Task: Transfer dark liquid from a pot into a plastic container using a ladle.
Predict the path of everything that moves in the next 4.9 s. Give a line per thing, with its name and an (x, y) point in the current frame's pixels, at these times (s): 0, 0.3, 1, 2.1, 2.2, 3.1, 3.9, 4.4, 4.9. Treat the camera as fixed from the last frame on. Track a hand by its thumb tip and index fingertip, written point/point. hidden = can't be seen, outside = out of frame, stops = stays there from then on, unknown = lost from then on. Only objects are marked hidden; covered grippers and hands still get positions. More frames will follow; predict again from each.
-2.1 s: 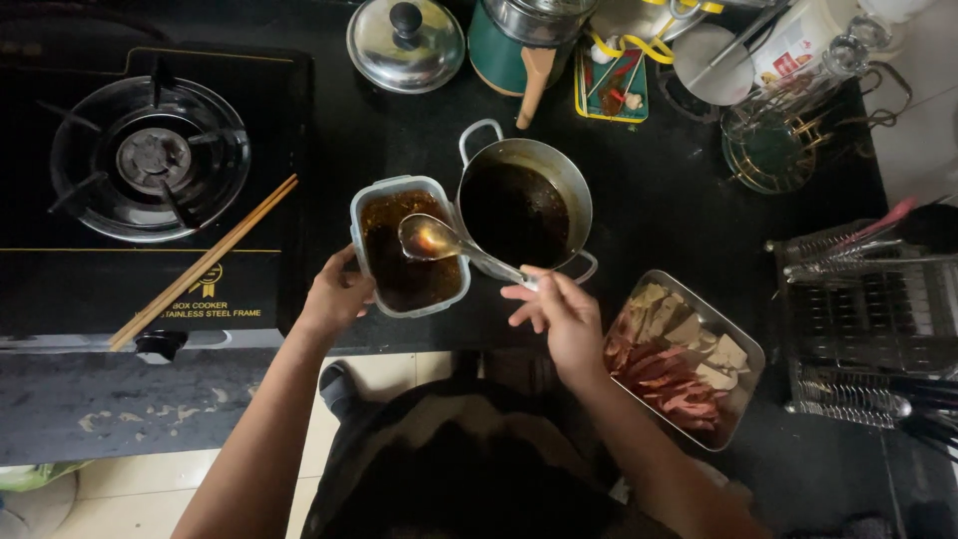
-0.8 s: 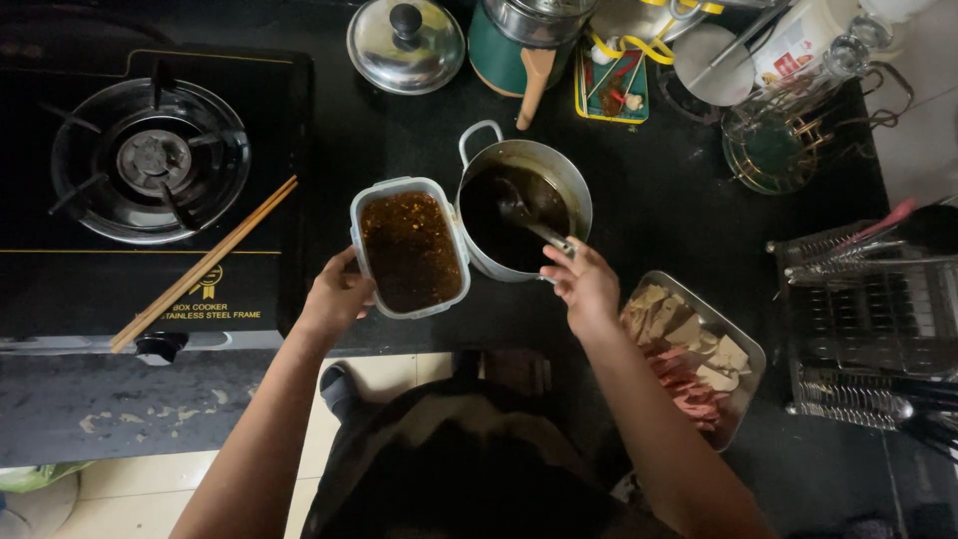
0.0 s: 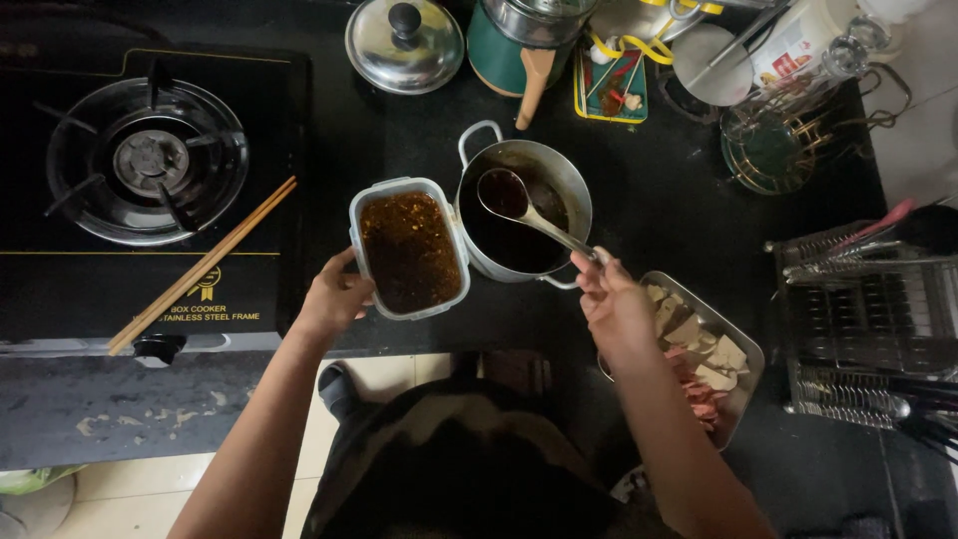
metal ladle: (534, 220) (513, 226) (468, 243) (536, 230) (528, 239) (524, 222) (483, 253) (549, 219) (548, 215)
right hand: (611, 261)/(597, 252) (604, 263)/(581, 252) (556, 274)/(532, 263) (599, 256)/(583, 248) (592, 258)/(576, 253) (618, 260)/(595, 250) (552, 278)/(532, 267) (626, 259)/(608, 249) (606, 244)/(591, 234)

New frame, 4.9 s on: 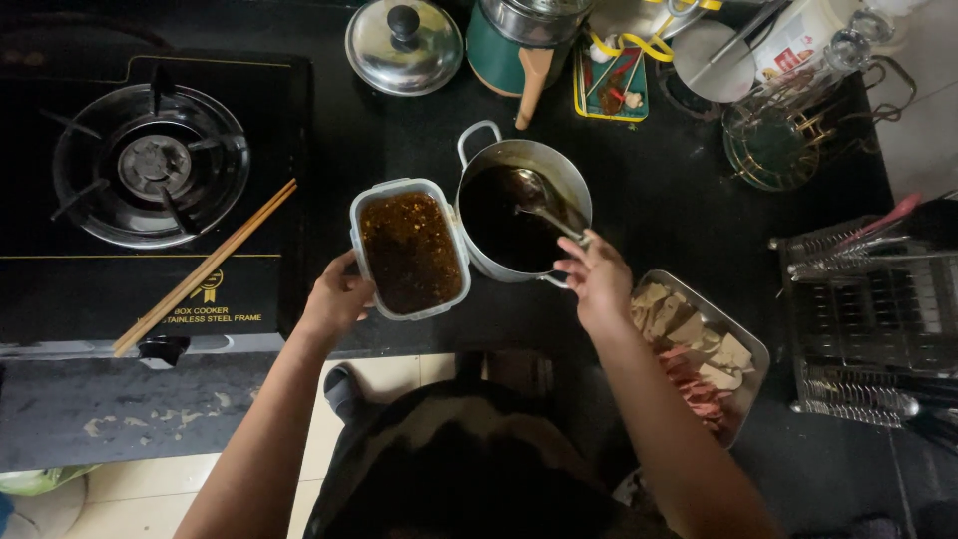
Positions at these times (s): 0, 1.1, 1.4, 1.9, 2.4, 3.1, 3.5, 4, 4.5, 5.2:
metal ladle: (548, 213) (539, 214) (516, 223) (457, 263) (480, 248) (557, 220) (537, 214) (529, 249) (531, 231) (530, 231)
right hand: (606, 241)/(592, 231) (616, 259)/(599, 244) (607, 266)/(587, 252) (541, 291)/(520, 281) (570, 269)/(548, 264) (609, 248)/(597, 239) (578, 234)/(568, 223) (581, 251)/(565, 246) (563, 237)/(558, 226) (561, 229)/(551, 232)

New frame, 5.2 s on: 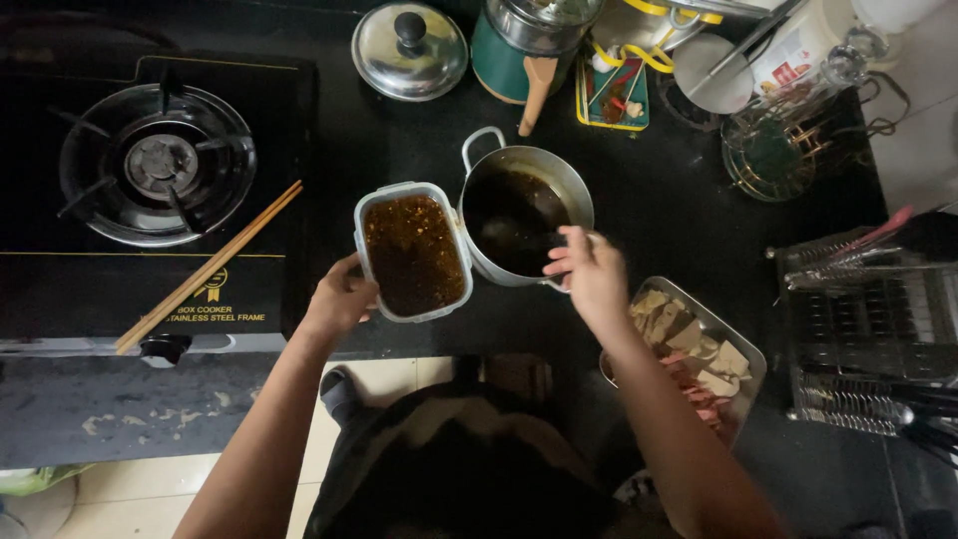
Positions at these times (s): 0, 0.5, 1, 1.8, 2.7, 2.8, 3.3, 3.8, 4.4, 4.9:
metal ladle: (531, 237) (549, 214) (524, 227) (477, 244) (541, 221) (551, 219) (525, 223) (520, 224) (500, 230) (457, 241)
right hand: (562, 235)/(552, 239) (593, 225)/(582, 220) (596, 247)/(572, 243) (566, 268)/(542, 262) (611, 253)/(592, 250) (610, 244)/(590, 239) (577, 238)/(560, 233) (586, 253)/(570, 246) (594, 251)/(571, 244) (532, 277)/(511, 263)

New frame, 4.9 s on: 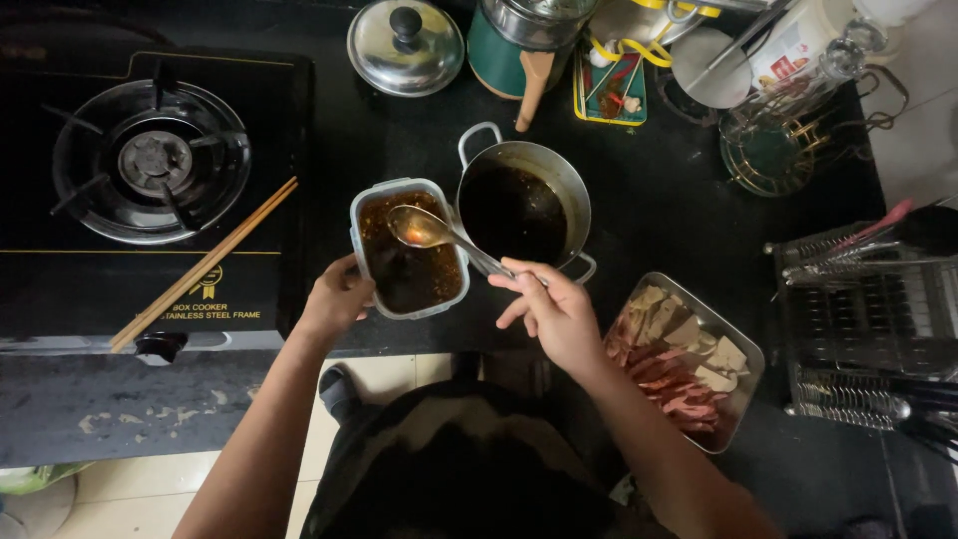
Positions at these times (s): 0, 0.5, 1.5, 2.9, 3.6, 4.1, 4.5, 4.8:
metal ladle: (455, 240) (481, 242) (528, 219) (471, 246) (488, 234) (560, 220) (522, 227) (526, 219)
right hand: (530, 276)/(509, 261) (575, 265)/(548, 262) (572, 239)/(563, 228) (562, 272)/(538, 269) (575, 267)/(551, 260) (597, 249)/(588, 241) (588, 251)/(572, 244) (599, 253)/(583, 245)

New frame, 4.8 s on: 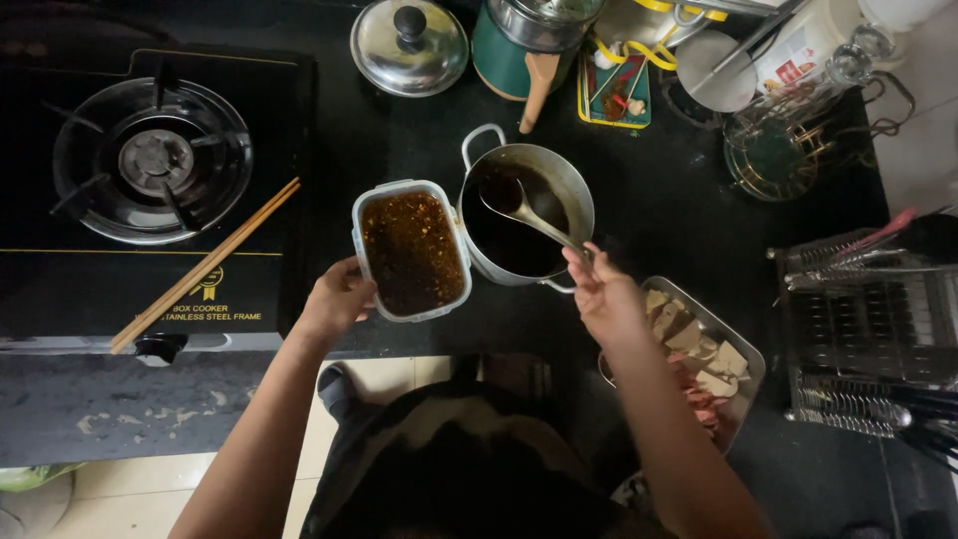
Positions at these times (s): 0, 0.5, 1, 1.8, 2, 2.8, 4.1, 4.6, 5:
metal ladle: (530, 219) (496, 225) (469, 236) (584, 239) (592, 251) (607, 217) (597, 184) (495, 187) (450, 197)
two-handled aluminum pot: (527, 213) (527, 213) (527, 213) (527, 213) (527, 213) (535, 207) (535, 158) (429, 137) (388, 123)
left hand: (374, 282)/(362, 260) (375, 281)/(362, 259) (375, 281)/(362, 259) (474, 156)/(471, 139) (489, 147)/(483, 148) (478, 153)/(479, 160) (438, 125)/(434, 123) (329, 135)/(330, 127) (292, 135)/(290, 118)
right hand: (603, 254)/(586, 245) (587, 255)/(567, 248) (543, 271)/(522, 259) (663, 309)/(648, 292) (672, 314)/(653, 295) (660, 262)/(643, 252) (654, 256)/(644, 234) (566, 219)/(546, 206) (550, 227)/(529, 218)

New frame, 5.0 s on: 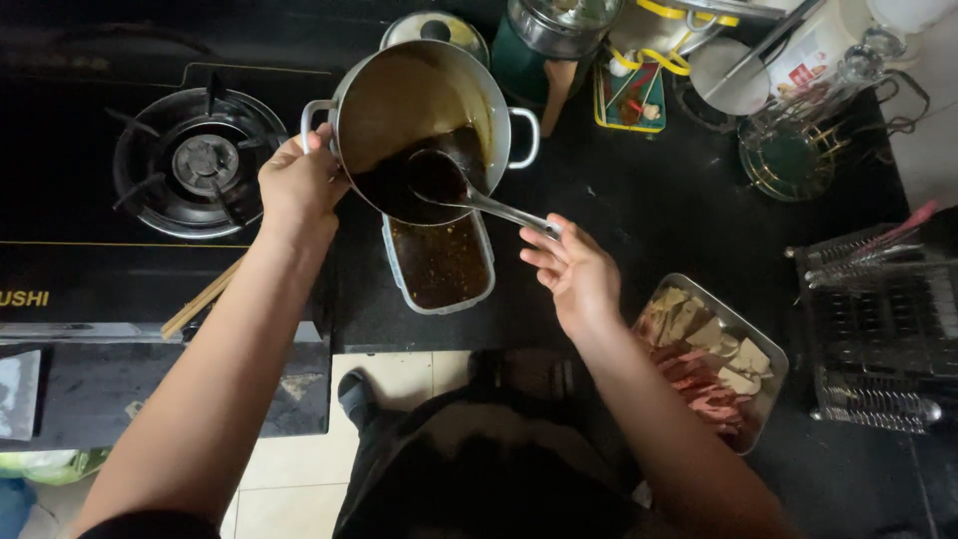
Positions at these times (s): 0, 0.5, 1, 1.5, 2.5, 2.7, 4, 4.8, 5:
metal ladle: (476, 201) (501, 240) (502, 240) (513, 201) (472, 184) (473, 189) (493, 152) (475, 222) (492, 239)
two-handled aluminum pot: (419, 133) (415, 119) (412, 112) (408, 125) (411, 115) (414, 113) (416, 119) (414, 114) (411, 112)
left hand: (333, 147)/(331, 132) (316, 124)/(329, 120) (326, 129)/(331, 108) (298, 143)/(319, 120) (333, 140)/(322, 143) (332, 140)/(324, 144) (333, 147)/(326, 147) (333, 146)/(319, 153) (330, 145)/(318, 155)
right hand: (571, 226)/(551, 219) (601, 262)/(578, 254) (586, 291)/(566, 274) (604, 233)/(581, 226) (550, 205)/(531, 199) (563, 215)/(542, 208) (539, 195)/(527, 180) (573, 244)/(549, 237) (584, 263)/(559, 261)

